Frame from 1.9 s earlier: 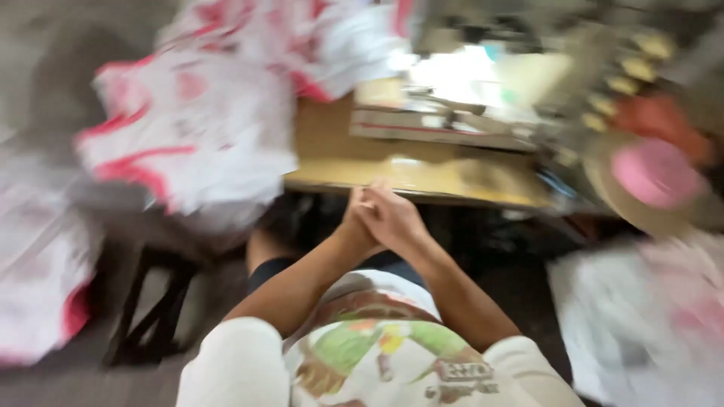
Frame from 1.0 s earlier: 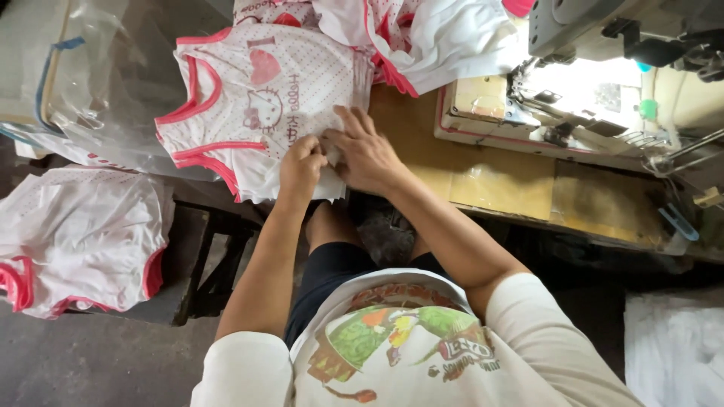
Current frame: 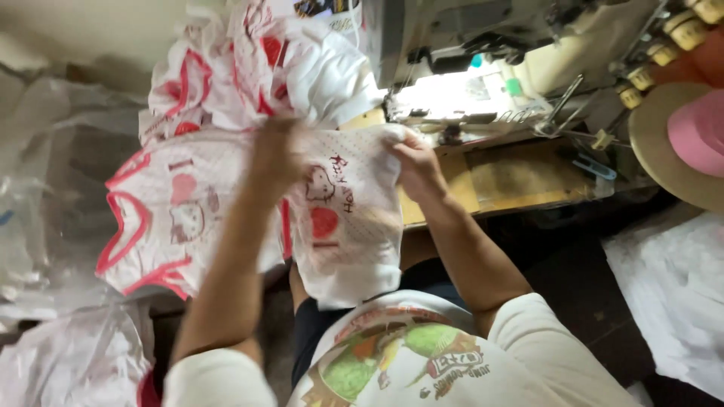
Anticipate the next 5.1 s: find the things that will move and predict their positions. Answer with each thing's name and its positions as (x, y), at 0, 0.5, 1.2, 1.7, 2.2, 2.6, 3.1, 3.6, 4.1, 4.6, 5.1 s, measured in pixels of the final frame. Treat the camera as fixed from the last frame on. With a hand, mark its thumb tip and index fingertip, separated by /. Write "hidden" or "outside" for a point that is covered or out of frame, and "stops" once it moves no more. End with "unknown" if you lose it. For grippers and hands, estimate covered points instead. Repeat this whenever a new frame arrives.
white Hello Kitty top with pink trim: (345, 209) (361, 205) (352, 199) (382, 178) (363, 177) (360, 142) (362, 156) (358, 143) (345, 109) (328, 103) (322, 87)
left hand: (308, 154)/(311, 137) (375, 135)/(389, 131) (401, 157)/(399, 125) (366, 180)/(364, 170) (306, 141)/(317, 137) (349, 176)/(352, 152) (352, 212)/(363, 196) (320, 153)/(335, 136) (395, 153)/(398, 135) (316, 163)/(325, 153) (243, 233)/(235, 222)
right hand: (384, 146)/(384, 136) (404, 160)/(405, 152) (402, 171)/(396, 180) (404, 154)/(399, 163) (405, 157)/(399, 167) (402, 150)/(398, 160) (406, 147)/(403, 159) (403, 149)/(401, 159) (403, 146)/(399, 160) (399, 160)/(397, 165) (299, 202)/(294, 193)

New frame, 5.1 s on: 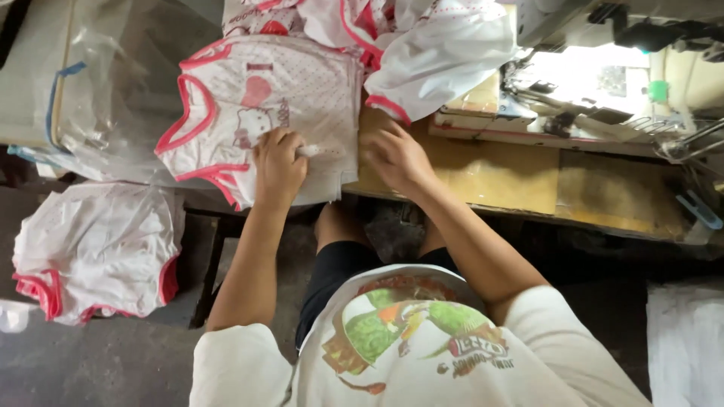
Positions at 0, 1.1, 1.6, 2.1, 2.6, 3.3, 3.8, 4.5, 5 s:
white Hello Kitty top with pink trim: (266, 119) (452, 270) (460, 176) (468, 174) (463, 152) (472, 140) (499, 118) (497, 117) (509, 101)
left hand: (302, 163)/(297, 150) (312, 220)/(299, 226) (498, 111)/(508, 74) (495, 98)/(504, 105) (505, 137)/(516, 96) (488, 99)/(493, 69) (462, 86)/(476, 54) (445, 163)/(468, 146) (462, 111)/(477, 101)
right hand: (373, 150)/(371, 139) (621, 186)/(626, 167) (494, 118)/(508, 99) (503, 142)/(490, 143) (503, 144)/(492, 151) (495, 136)/(486, 145) (500, 125)/(496, 141) stops

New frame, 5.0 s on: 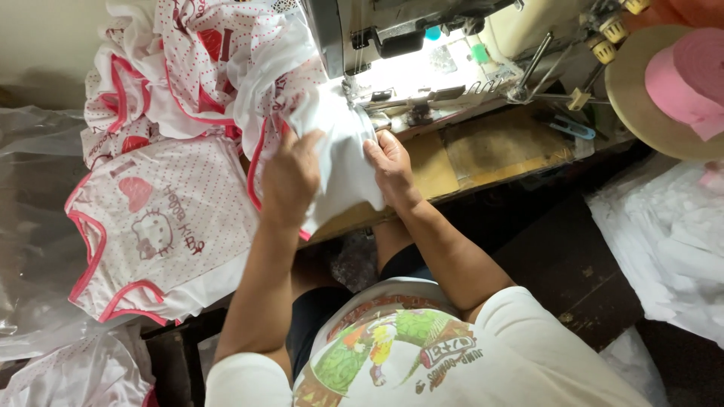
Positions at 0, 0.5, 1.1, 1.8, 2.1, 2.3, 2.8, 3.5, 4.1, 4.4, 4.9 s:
white Hello Kitty top with pink trim: (317, 141) (296, 120) (276, 102) (209, 76) stops
white Hello Kitty top with pink trim: (164, 226) (164, 226) (164, 226) (160, 228) (145, 236) (189, 238) (315, 212) (340, 213) (341, 202) (353, 194) (322, 182)
left hand: (316, 147)/(326, 131) (361, 151)/(363, 133) (257, 114)/(243, 95) (244, 242)/(244, 244) (209, 251)/(202, 234) (176, 281)/(180, 285) (295, 155)/(295, 111) (345, 115)/(354, 123) (363, 137)/(350, 103) (342, 163)/(333, 137) (269, 178)/(280, 163)
right hand: (367, 139)/(369, 149) (368, 135)/(367, 150) (367, 174)/(365, 177) (275, 214)/(266, 207) (233, 224)/(225, 218) (333, 197)/(326, 179) (344, 135)/(341, 121) (369, 145)/(362, 154) (372, 140)/(365, 148) (371, 145)/(369, 155) (372, 161)/(370, 169)

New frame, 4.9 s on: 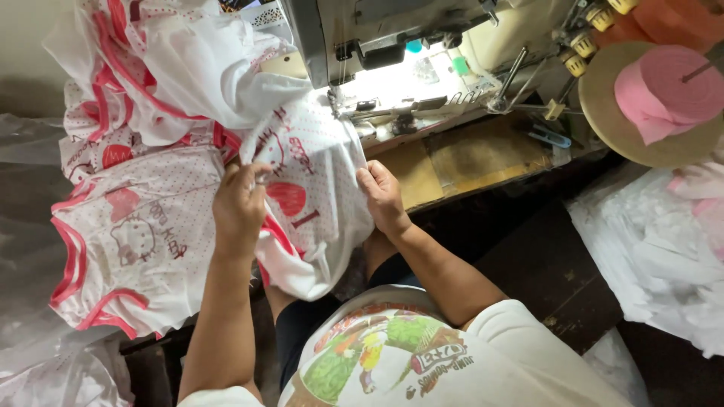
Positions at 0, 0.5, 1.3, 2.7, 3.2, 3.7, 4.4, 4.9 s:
white Hello Kitty top with pink trim: (311, 190) (310, 172) (305, 165) (195, 73) stops
white Hello Kitty top with pink trim: (141, 240) (141, 240) (141, 240) (141, 240) (146, 242) (296, 363) (314, 214) (300, 212)
left hand: (258, 187)/(269, 172) (266, 161)/(265, 135) (296, 212)/(307, 195) (222, 217)/(225, 201) (231, 255)/(226, 248) (222, 361)/(230, 364) (323, 143)/(337, 138) (351, 165)/(346, 146)
right hand: (361, 169)/(359, 177) (356, 151)/(354, 163) (359, 148)/(360, 161) (354, 172)/(357, 184) (240, 257)/(208, 238) (418, 246)/(389, 232) (361, 160)/(360, 155) (356, 165)/(351, 174)

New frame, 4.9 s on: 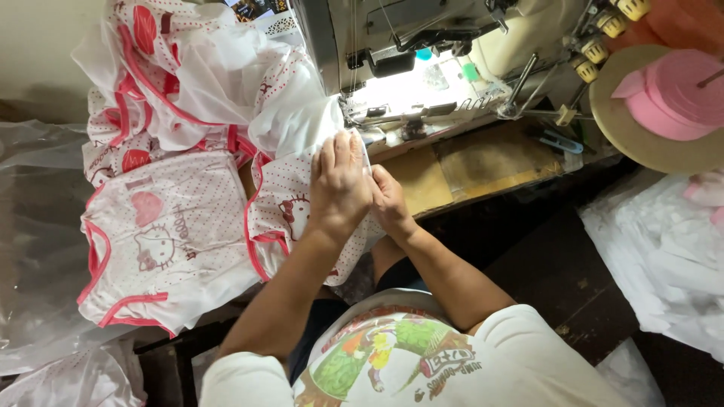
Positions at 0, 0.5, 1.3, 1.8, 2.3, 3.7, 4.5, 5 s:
white Hello Kitty top with pink trim: (311, 215) (313, 203) (322, 173) (328, 182) (329, 183) (330, 175) (327, 175) (328, 166)
left hand: (361, 169)/(356, 150) (357, 157)/(347, 138) (308, 109)/(298, 81) (312, 251)/(328, 231) (312, 261)/(321, 234) (306, 228)/(323, 198) (328, 108)/(317, 86) (336, 123)/(326, 103)
right hand: (366, 169)/(361, 178) (367, 156)/(365, 167) (364, 151)/(367, 168) (385, 194)/(385, 168) (386, 193)/(389, 179) (373, 172)/(374, 180) outside unknown

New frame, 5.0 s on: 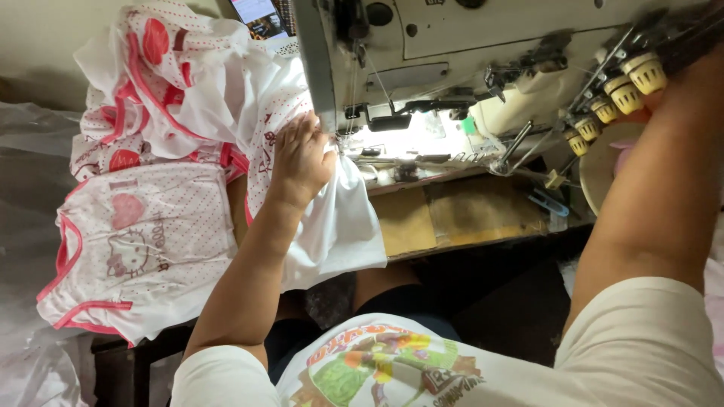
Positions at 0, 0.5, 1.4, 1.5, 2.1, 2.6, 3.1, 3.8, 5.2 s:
white Hello Kitty top with pink trim: (317, 192) (318, 199) (321, 207) (320, 211) (320, 198) (311, 179) (297, 153) (255, 131) (239, 137)
white Hello Kitty top with pink trim: (138, 246) (138, 246) (138, 246) (138, 246) (138, 246) (138, 246) (138, 246) (138, 246) (131, 262)
left hand: (330, 153)/(324, 131) (329, 141)/(319, 133) (321, 123)/(320, 100) (320, 128)/(319, 107) (290, 262)/(305, 243) (299, 196)/(306, 185) (347, 199)/(355, 180) (216, 115)/(215, 113) (205, 276)/(201, 267)

